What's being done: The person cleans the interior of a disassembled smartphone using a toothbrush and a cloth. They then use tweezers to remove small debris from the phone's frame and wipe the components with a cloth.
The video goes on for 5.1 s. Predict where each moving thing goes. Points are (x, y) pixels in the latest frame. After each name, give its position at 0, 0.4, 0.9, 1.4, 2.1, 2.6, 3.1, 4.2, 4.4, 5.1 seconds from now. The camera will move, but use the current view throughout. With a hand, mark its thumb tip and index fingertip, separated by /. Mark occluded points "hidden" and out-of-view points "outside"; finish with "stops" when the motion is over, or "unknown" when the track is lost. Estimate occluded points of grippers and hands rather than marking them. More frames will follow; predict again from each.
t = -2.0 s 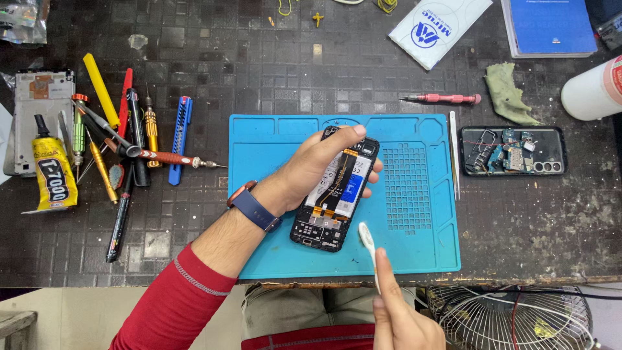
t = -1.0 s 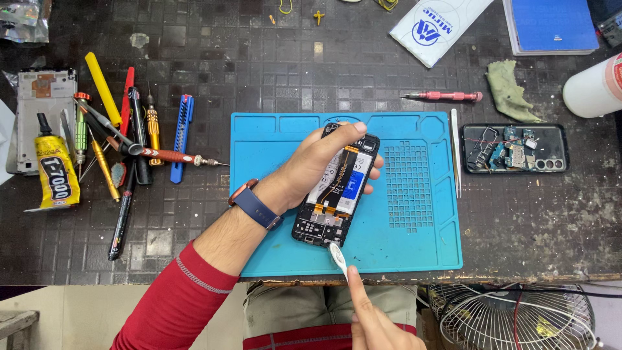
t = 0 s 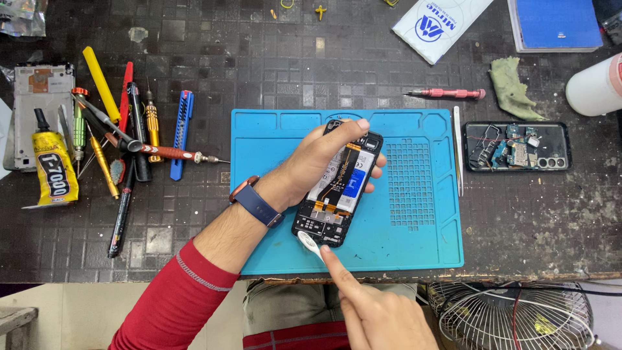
orange and white toothbrush: (319, 253) (324, 251) (331, 252) (325, 249) (328, 251) (336, 256) (325, 252) (315, 313) (316, 307) (311, 291)
left hand: (364, 122)/(374, 148) (365, 123)/(374, 147) (369, 125)/(380, 152) (370, 124)/(378, 149) (368, 123)/(375, 147) (368, 125)/(377, 151) (369, 125)/(375, 147) (368, 124)/(373, 145) (352, 109)/(377, 149) (322, 92)/(380, 136)
right hand: (348, 299)/(328, 245) (361, 297)/(340, 250) (373, 290)/(341, 245) (376, 289)/(345, 246) (372, 288)/(344, 244) (380, 295)/(354, 251) (374, 296)/(344, 246) (339, 344)/(326, 309) (351, 340)/(325, 304) (342, 326)/(323, 283)

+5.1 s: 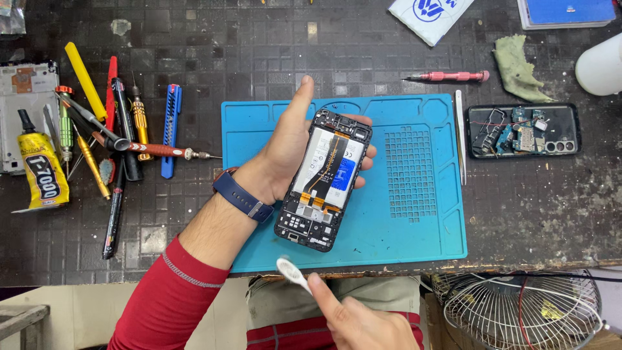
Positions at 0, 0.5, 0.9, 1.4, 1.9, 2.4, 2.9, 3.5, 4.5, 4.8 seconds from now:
disassembled black smartphone: (324, 181) (321, 182) (321, 182) (323, 174) (331, 171) (334, 172) stops
orange and white toothbrush: (306, 286) (317, 271) (324, 280) (312, 282) (438, 167) (427, 182) (428, 180) (427, 177) stops
left hand: (306, 79)/(372, 124) (305, 80)/(368, 127) (305, 81)/(363, 128) (309, 78)/(357, 117) (328, 117)/(359, 108) (326, 149)/(363, 109) (330, 147)/(364, 109) (336, 144)/(364, 107) (346, 141)/(364, 109) (340, 146)/(364, 109)
right hand: (339, 320)/(318, 278) (342, 310)/(323, 266) (345, 314)/(332, 272) (336, 304)/(314, 267) (424, 185)/(425, 157) (413, 189)/(414, 166) stops

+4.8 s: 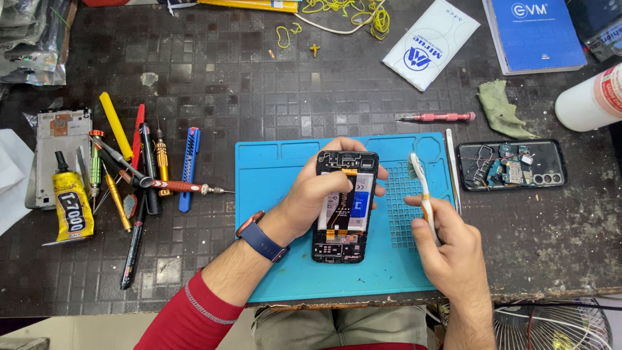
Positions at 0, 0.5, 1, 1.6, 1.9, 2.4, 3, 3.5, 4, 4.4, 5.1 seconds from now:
orange and white toothbrush: (428, 208) (428, 209) (428, 207) (429, 208) (429, 206) (432, 212) (440, 235) (427, 241) (382, 304) (375, 301) (365, 296)
left hand: (346, 185)/(367, 152) (341, 186)/(367, 153) (339, 181)/(368, 155) (343, 183)/(368, 156) (349, 184)/(368, 155) (351, 183)/(367, 155) (343, 171)/(357, 146) (347, 170)/(370, 149) (349, 172)/(371, 152) stops
right hand: (415, 218)/(413, 199) (415, 219)/(413, 200) (416, 218)/(413, 199) (417, 219)/(413, 199) (416, 219)/(414, 199) (422, 221)/(421, 204) (439, 236)/(450, 226) (430, 237)/(424, 219) (396, 316)/(386, 282) (386, 318)/(376, 281) (382, 323)/(373, 287)

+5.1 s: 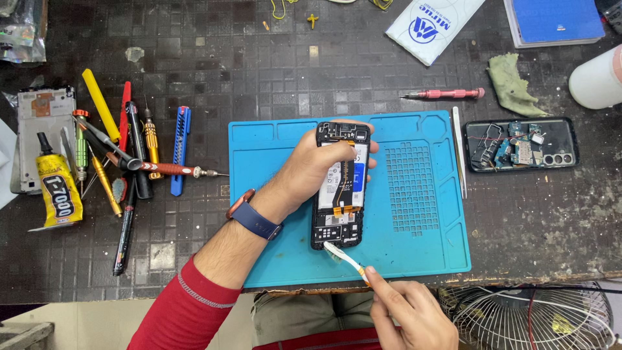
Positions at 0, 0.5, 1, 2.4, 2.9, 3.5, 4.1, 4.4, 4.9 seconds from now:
disassembled black smartphone: (340, 186) (341, 185) (340, 185) (334, 185) (335, 184) (334, 182) (333, 176) stops
orange and white toothbrush: (365, 276) (362, 276) (364, 274) (360, 265) (368, 270) (430, 208) (425, 203) stops
left hand: (351, 152)/(371, 131) (351, 150)/(371, 131) (351, 150)/(370, 130) (348, 153)/(368, 132) (348, 151)/(367, 131) (345, 148)/(363, 127) (340, 139)/(352, 119) stops
right hand: (382, 302)/(373, 268) (378, 304)/(372, 269) (381, 302)/(372, 268) (377, 289)/(360, 256) (385, 291)/(374, 258) (431, 220)/(436, 197) (336, 278)/(336, 251) (331, 269)/(333, 245) (328, 260)/(330, 250)

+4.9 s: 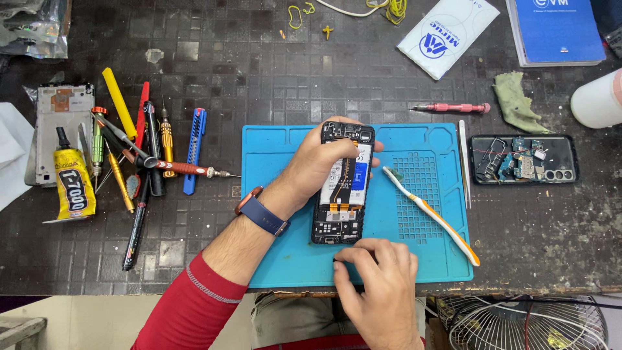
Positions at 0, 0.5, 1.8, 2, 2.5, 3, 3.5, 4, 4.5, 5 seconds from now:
disassembled black smartphone: (343, 183) (341, 180) (325, 198) (323, 210) (324, 225) (339, 234) stops
orange and white toothbrush: (433, 214) (433, 214) (433, 214) (433, 214) (433, 214) (433, 214) (433, 214) (433, 214) (428, 219) (595, 222)
green cleaning cloth: (516, 103) (516, 103) (516, 103) (516, 103) (516, 103) (506, 97) (528, 111) (375, 279) (352, 268) (361, 272)
small black phone part: (335, 259) hidden (448, 213) stops
left hand: (353, 147)/(363, 128) (351, 143)/(353, 122) (296, 151)/(280, 139) (288, 182)/(274, 152) (298, 219)/(271, 191) (326, 264)/(291, 192) (334, 271)/(295, 198) (375, 299)/(373, 277) (348, 287)/(367, 258) (366, 285)/(373, 263)
right hand: (338, 265)/(340, 255) (431, 233)/(439, 225) (476, 226)/(481, 222) (473, 228)/(478, 224) (471, 229)/(477, 222) (500, 127)/(525, 110) (537, 142)/(548, 137) (432, 279)/(442, 248) (431, 251)/(442, 233) (578, 252)/(584, 251)

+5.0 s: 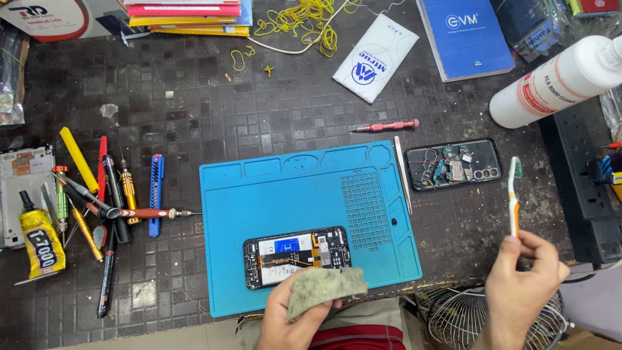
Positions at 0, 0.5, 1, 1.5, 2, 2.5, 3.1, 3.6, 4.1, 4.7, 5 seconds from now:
green cleaning cloth: (324, 289) (326, 276) (324, 285) (324, 299) (316, 294) (309, 294) (308, 299) (316, 296) (378, 223) (339, 253) (354, 249)
silver metal tweezers: (402, 174) (402, 174) (402, 182) (428, 225) (431, 304) (399, 287) (389, 300) (394, 294) (441, 263) (404, 277) (433, 259)
left hand: (328, 301)/(334, 279) (314, 291)/(329, 262) (325, 300)/(337, 282) (327, 308)/(334, 298) (322, 298)/(332, 292) (315, 298)/(325, 298) (315, 303)/(325, 300) (322, 300)/(316, 290) (321, 287)/(315, 276) (339, 289)/(335, 269) (346, 285)/(339, 254)
right hand: (508, 241)/(514, 239) (447, 219)/(453, 215) (407, 211)/(412, 192) (425, 252)/(427, 246) (382, 291)/(388, 283) (374, 286)/(383, 278) (366, 304)/(373, 302) (374, 297)/(387, 290) (415, 252)/(436, 258) (379, 278)/(386, 277) (398, 254)/(408, 251)

